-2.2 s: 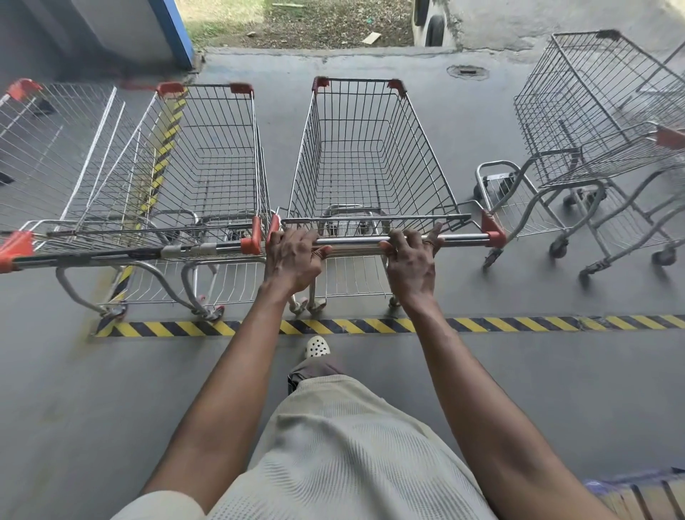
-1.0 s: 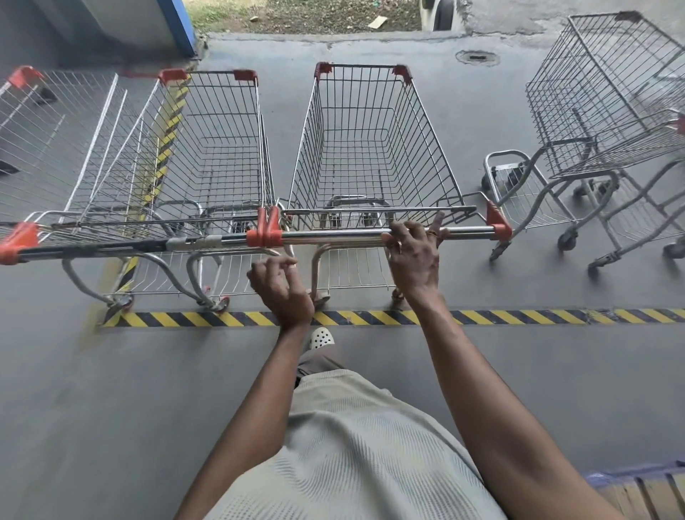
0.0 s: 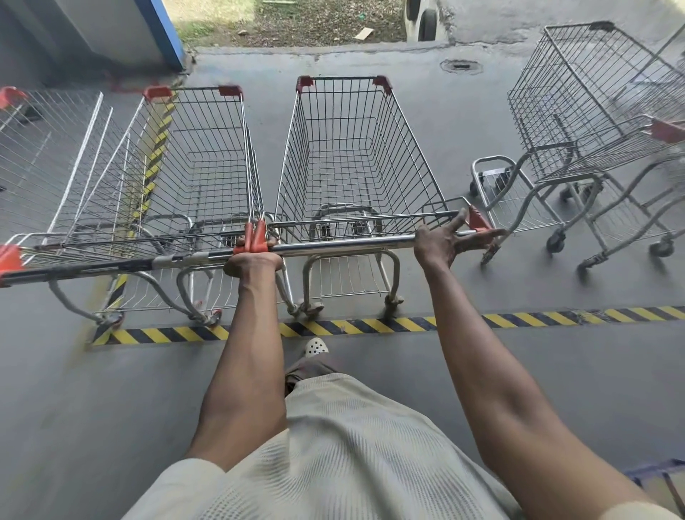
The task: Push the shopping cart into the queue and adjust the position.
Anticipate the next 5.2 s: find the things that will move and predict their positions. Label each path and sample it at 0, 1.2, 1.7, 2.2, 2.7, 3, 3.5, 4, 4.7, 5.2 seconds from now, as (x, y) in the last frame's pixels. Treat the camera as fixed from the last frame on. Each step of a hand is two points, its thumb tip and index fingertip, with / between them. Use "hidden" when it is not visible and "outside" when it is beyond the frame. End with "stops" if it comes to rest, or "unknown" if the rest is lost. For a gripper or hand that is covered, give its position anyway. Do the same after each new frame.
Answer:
wire shopping cart with dark red front-right corner: (597, 116) (597, 116) (597, 116) (597, 116) (597, 116) (597, 116) (597, 116) (591, 118) (534, 87) (483, 80)
left hand: (240, 254)/(245, 237) (241, 256)/(240, 238) (242, 263)/(257, 233) (422, 254)/(420, 247) (496, 235)/(490, 219) (554, 180)/(548, 168) (680, 150)/(671, 140) outside (617, 86)/(595, 90) (545, 82)/(514, 84)
right hand: (424, 233)/(463, 206) (427, 232)/(453, 224) (427, 224)/(458, 220) (462, 217)/(486, 214) (523, 241)/(531, 239) (572, 202)/(577, 200) outside outside (644, 83)/(642, 66) (599, 84)/(585, 73)

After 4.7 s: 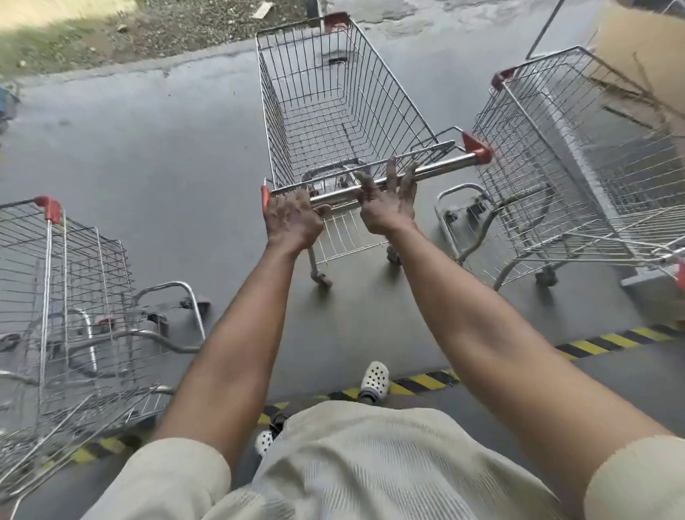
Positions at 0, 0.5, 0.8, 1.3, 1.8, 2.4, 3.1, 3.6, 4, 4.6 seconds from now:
wire shopping cart with dark red front-right corner: (337, 134) (266, 137) (230, 160) (211, 188) (255, 241) (249, 219) (256, 126) (250, 140) (250, 174) (238, 226)
left hand: (318, 209)/(301, 208) (206, 223)/(182, 219) (143, 266)/(117, 252) (108, 330)/(81, 308) (155, 439)/(136, 420) (149, 382)/(128, 375) (155, 194)/(139, 190) (153, 227)/(139, 222) (155, 299)/(139, 285) (133, 410)/(112, 382)
right hand: (362, 194)/(363, 166) (292, 210)/(278, 190) (229, 240)/(231, 229) (189, 292)/(210, 281) (234, 414)/(266, 383) (217, 364)/(251, 347) (225, 184)/(237, 183) (217, 208)/(241, 199) (225, 277)/(250, 262) (206, 392)/(232, 362)

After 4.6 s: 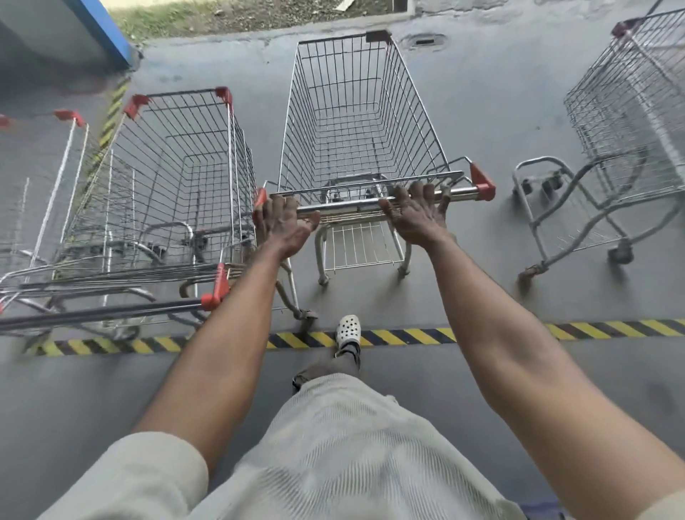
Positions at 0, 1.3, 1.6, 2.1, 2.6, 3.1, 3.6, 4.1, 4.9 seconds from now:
wire shopping cart with dark red front-right corner: (359, 139) (347, 199) (341, 204) stops
left hand: (318, 216)/(294, 203) (313, 288)/(287, 273) (311, 296)/(288, 288) (263, 304)/(255, 308) (206, 303)/(219, 271) (206, 301)/(222, 268) (220, 293)/(226, 272) (218, 295)/(222, 278) (213, 298)/(225, 272)
right hand: (384, 201)/(394, 195) (386, 274)/(397, 266) (387, 282)/(398, 278) (387, 286)/(396, 284) (385, 286)/(395, 286) (384, 283)/(393, 284) (381, 280)/(391, 282) (368, 296)/(390, 283) (382, 287)/(393, 282)

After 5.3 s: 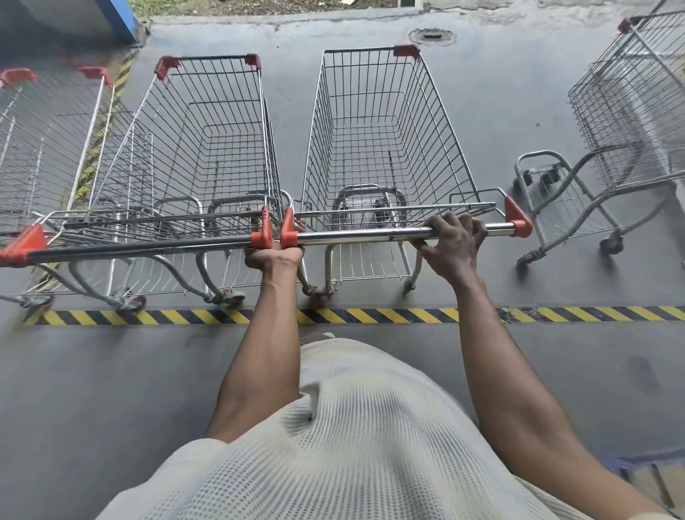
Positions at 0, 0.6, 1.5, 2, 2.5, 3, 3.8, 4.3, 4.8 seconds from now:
left hand: (259, 242)/(268, 215) (335, 250)/(327, 240) (254, 254)/(266, 236) (272, 236)/(268, 234) (271, 235)/(268, 233) (264, 242)/(267, 237) (253, 250)/(266, 236) (261, 247)/(268, 219) (257, 250)/(265, 220)
right hand: (414, 237)/(425, 233) (416, 242)/(426, 231) (400, 255)/(419, 230) (409, 238)/(418, 232) (411, 239)/(419, 232) (410, 238)/(417, 231) (406, 238)/(415, 236) (408, 229)/(416, 233) (408, 228)/(416, 231)

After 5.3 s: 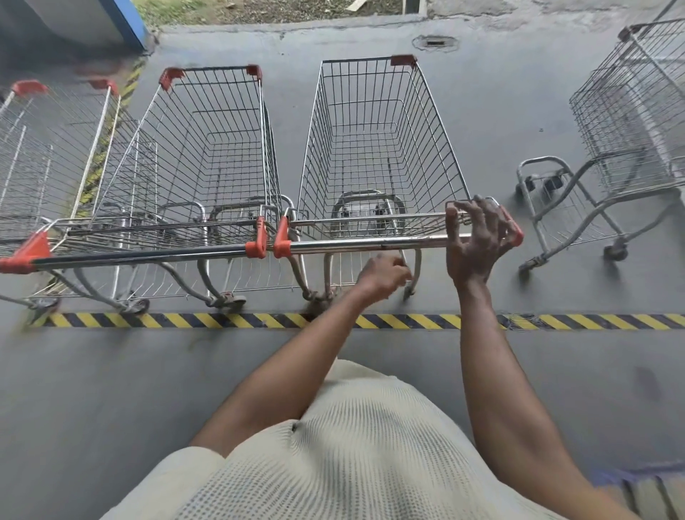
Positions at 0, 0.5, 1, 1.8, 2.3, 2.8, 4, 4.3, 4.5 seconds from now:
wire shopping cart with dark red front-left corner: (634, 129) (634, 129) (634, 129) (634, 129) (634, 129) outside (564, 46) (529, 36) (528, 38)
left hand: (405, 271)/(409, 278) (460, 243)/(457, 223) (555, 198)/(531, 169) outside outside outside (595, 71)/(569, 71) (567, 55)/(530, 63) (568, 61)/(536, 63)
right hand: (451, 210)/(456, 209) (491, 234)/(494, 229) (604, 224)/(603, 222) outside outside outside (638, 55)/(623, 63) (601, 41)/(591, 47) (598, 44)/(588, 56)

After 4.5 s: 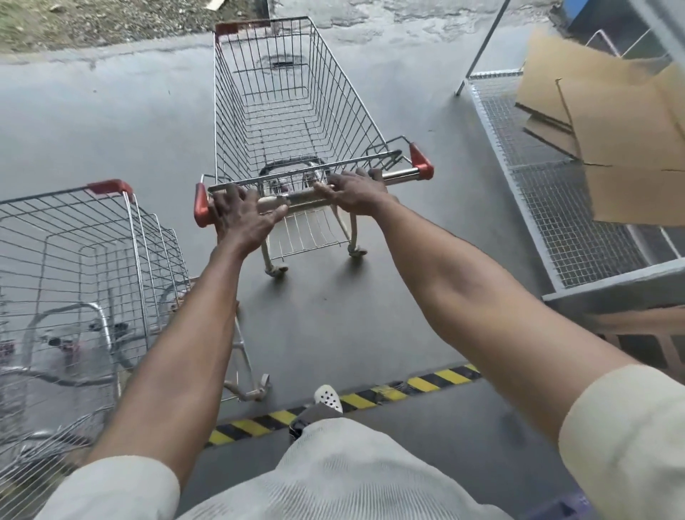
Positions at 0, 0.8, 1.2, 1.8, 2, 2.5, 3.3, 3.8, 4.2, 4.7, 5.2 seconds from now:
wire shopping cart with dark red front-left corner: (291, 129) (292, 183) (297, 217) (305, 252) (307, 260) (311, 275) hidden hidden (310, 282) stops
left hand: (286, 209)/(260, 203) (301, 323)/(271, 313) (309, 398)/(277, 385) (310, 482)/(270, 446) (307, 502)/(266, 454) outside/(270, 487) unknown
right hand: (317, 187)/(328, 183) (335, 302)/(350, 296) (349, 375)/(361, 359) (339, 471)/(367, 431) (339, 491)/(369, 448) outside/(373, 489) unknown

